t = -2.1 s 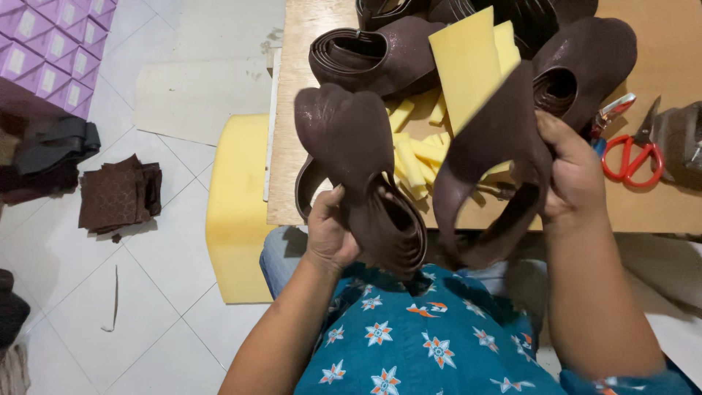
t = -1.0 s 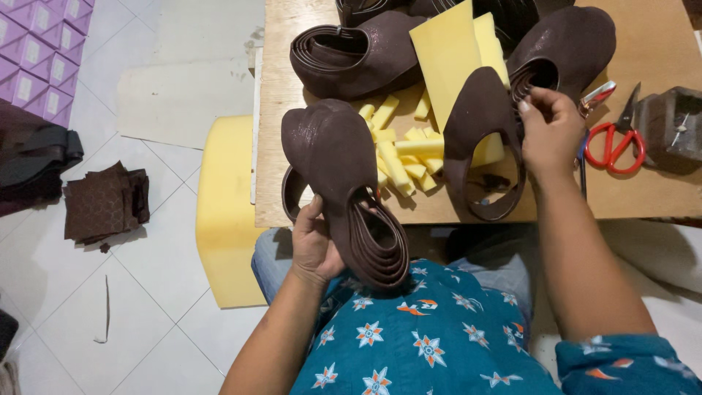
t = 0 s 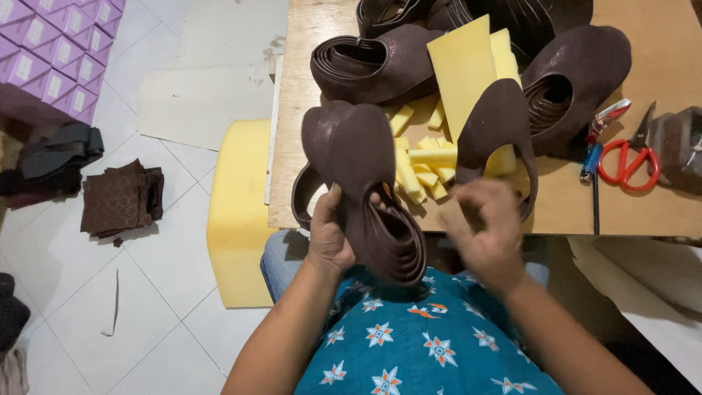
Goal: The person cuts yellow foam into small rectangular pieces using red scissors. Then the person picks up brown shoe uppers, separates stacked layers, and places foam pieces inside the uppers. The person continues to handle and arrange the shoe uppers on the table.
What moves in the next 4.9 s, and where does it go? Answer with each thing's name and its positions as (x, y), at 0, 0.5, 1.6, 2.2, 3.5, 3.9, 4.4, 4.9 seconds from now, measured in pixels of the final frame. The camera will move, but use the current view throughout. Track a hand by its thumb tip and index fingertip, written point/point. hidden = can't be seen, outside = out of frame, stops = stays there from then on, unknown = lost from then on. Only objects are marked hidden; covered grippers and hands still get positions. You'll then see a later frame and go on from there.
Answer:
stack of nested brown shoe uppers: (364, 192) (287, 198) (261, 224) (252, 209) (312, 168) (294, 178) (265, 160) (265, 160)
single brown shoe upper: (498, 145) (495, 151) (403, 143) (389, 141) (389, 141) (389, 141) (389, 141) (385, 149)
single brown shoe upper: (307, 170) (307, 170) (307, 170) (331, 162) (374, 132) (371, 132) (335, 139) (301, 172)
left hand: (335, 185)/(366, 175) (233, 201)/(285, 198) (214, 222)/(256, 217) (203, 211)/(241, 196) (288, 164)/(284, 161) (281, 174)/(256, 172) (352, 206)/(318, 167) (342, 189)/(320, 160)
right hand: (442, 219)/(459, 196) (526, 183)/(545, 162) (423, 173)/(442, 152) (331, 237)/(320, 209) (387, 219)/(399, 198) (384, 225)/(393, 204) (369, 247)/(368, 232) (390, 235)/(392, 211)

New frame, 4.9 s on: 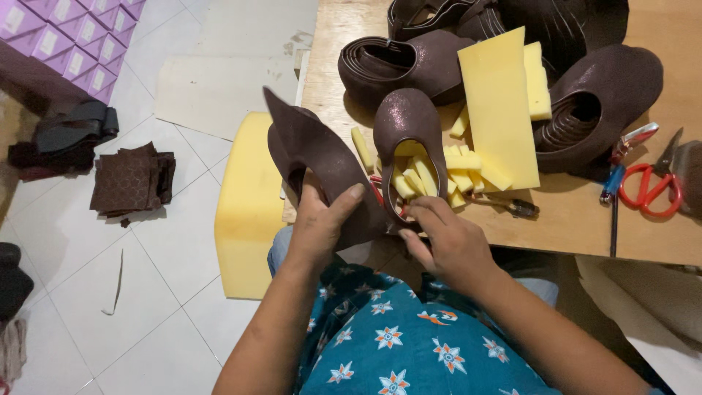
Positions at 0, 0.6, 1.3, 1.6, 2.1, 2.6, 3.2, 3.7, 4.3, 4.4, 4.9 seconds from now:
single brown shoe upper: (410, 154) (434, 125) (433, 139) (423, 142) (416, 153) (423, 146) (425, 153) (417, 143) (386, 148) (392, 153) (462, 121)
single brown shoe upper: (326, 170) (349, 164) (361, 145) (365, 146) (373, 150) (369, 151) (377, 152) (333, 152) (355, 165) (365, 163) (371, 162)
left hand: (360, 190)/(339, 158) (374, 199)/(346, 147) (382, 176)/(350, 131) (385, 183)/(355, 135) (389, 194)/(361, 139) (385, 183)/(347, 132) (384, 199)/(348, 138) (354, 179)/(322, 137) (371, 191)/(337, 147) (382, 189)/(338, 145) (377, 194)/(356, 158)
right hand: (403, 240)/(407, 216) (460, 214)/(482, 205) (453, 209)/(445, 203) (444, 215)/(436, 210) (440, 222)/(433, 214) (444, 220)/(434, 207) (437, 230)/(426, 211) (433, 226)/(431, 206) (409, 219)/(429, 177) (412, 227)/(423, 191) (493, 189)/(492, 168)

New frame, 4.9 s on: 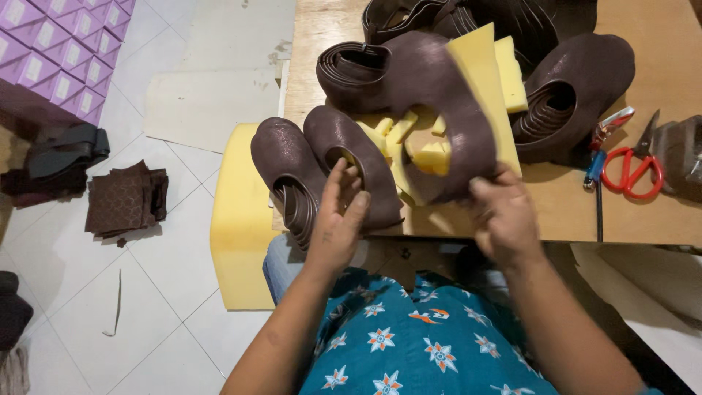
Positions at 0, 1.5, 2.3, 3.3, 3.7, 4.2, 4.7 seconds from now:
stack of nested brown shoe uppers: (287, 176) (299, 182) (340, 173) (333, 206) (334, 213) (341, 219) (335, 225)
single brown shoe upper: (441, 118) (514, 93) stops
single brown shoe upper: (353, 165) (380, 156) (364, 156) stops
left hand: (364, 196)/(342, 162) (320, 206)/(288, 196) (364, 249)/(329, 207) (339, 226)/(309, 181) (315, 229)/(308, 185) (306, 228)/(330, 194) (304, 227)/(325, 196)
right hand: (478, 183)/(476, 163) (440, 191)/(435, 180) (384, 221)/(380, 183) (367, 236)/(369, 200) (368, 239)/(369, 203) (374, 246)/(378, 203) (363, 257)/(360, 222)

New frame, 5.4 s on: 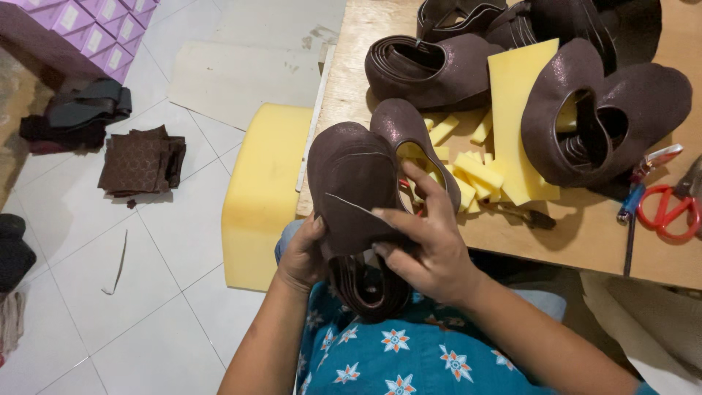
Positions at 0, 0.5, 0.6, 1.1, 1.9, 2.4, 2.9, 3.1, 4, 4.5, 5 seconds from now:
stack of nested brown shoe uppers: (356, 217) (357, 218) (357, 218) (346, 219) (317, 209) (353, 227) (356, 220) (378, 225) (391, 211) (391, 212) (416, 172)
small bunch of brown shoe uppers: hidden hidden hidden hidden (437, 191) (428, 156) (421, 117) stops
left hand: (320, 220)/(346, 192) (324, 217)/(345, 188) (324, 217)/(346, 189) (308, 209)/(334, 198) (270, 198)/(301, 191) (307, 205)/(339, 189) (313, 207)/(344, 184) (330, 204)/(367, 177) (363, 194)/(371, 171) (358, 196)/(367, 172) (364, 176)/(367, 144)
right hand: (385, 250)/(380, 218) (387, 243)/(386, 226) (390, 246)/(384, 232) (378, 275)/(367, 249) (463, 124)/(450, 114) (436, 103)/(442, 83) (431, 184)/(434, 156) (409, 202)/(417, 157) (413, 188)/(423, 155) (411, 192)/(426, 154) (478, 227)/(484, 156)

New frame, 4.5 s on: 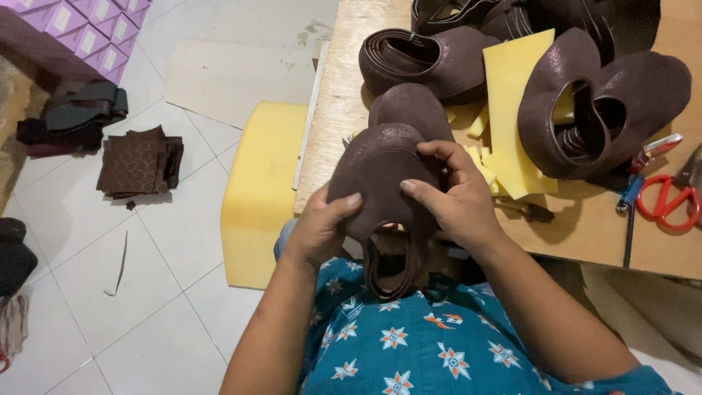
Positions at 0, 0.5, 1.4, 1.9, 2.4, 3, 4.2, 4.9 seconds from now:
stack of nested brown shoe uppers: (388, 208) (413, 168) (496, 154) (414, 183) (369, 188) (376, 197) (447, 190) (445, 192)
left hand: (355, 193)/(364, 169) (360, 173)/(362, 140) (421, 145)/(423, 126) (379, 153)/(385, 119) (341, 173)/(347, 134) (333, 148)/(352, 134) (384, 193)/(392, 162) (387, 194)/(396, 169)
right hand: (408, 188)/(422, 149) (476, 221)/(481, 150) (548, 178)/(568, 119) (461, 228)/(464, 185) (407, 241)/(416, 200) (403, 245)/(412, 209) (513, 203)/(504, 173) (512, 207)/(510, 177)

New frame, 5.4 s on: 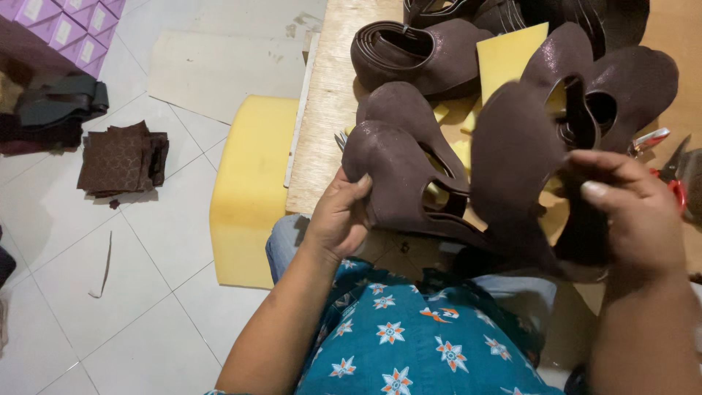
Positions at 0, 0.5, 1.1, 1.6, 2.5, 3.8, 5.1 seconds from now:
stack of nested brown shoe uppers: (411, 192) (423, 206) (427, 208) (420, 209) (397, 216) (383, 207) (336, 207)
single brown shoe upper: (532, 181) (565, 142) (534, 149) (480, 167) (630, 169) stops
left hand: (369, 176)/(375, 151) (381, 186)/(394, 158) (392, 185)/(405, 159) (374, 173)/(392, 155) (345, 161)/(371, 156) (330, 167)/(350, 150) (292, 170)/(301, 145)
right hand: (591, 192)/(578, 162) (611, 180)/(612, 166) (519, 192)/(574, 178) (506, 200)/(556, 183) (663, 203)/(653, 191) (453, 237)/(453, 202) (540, 182)/(536, 167)

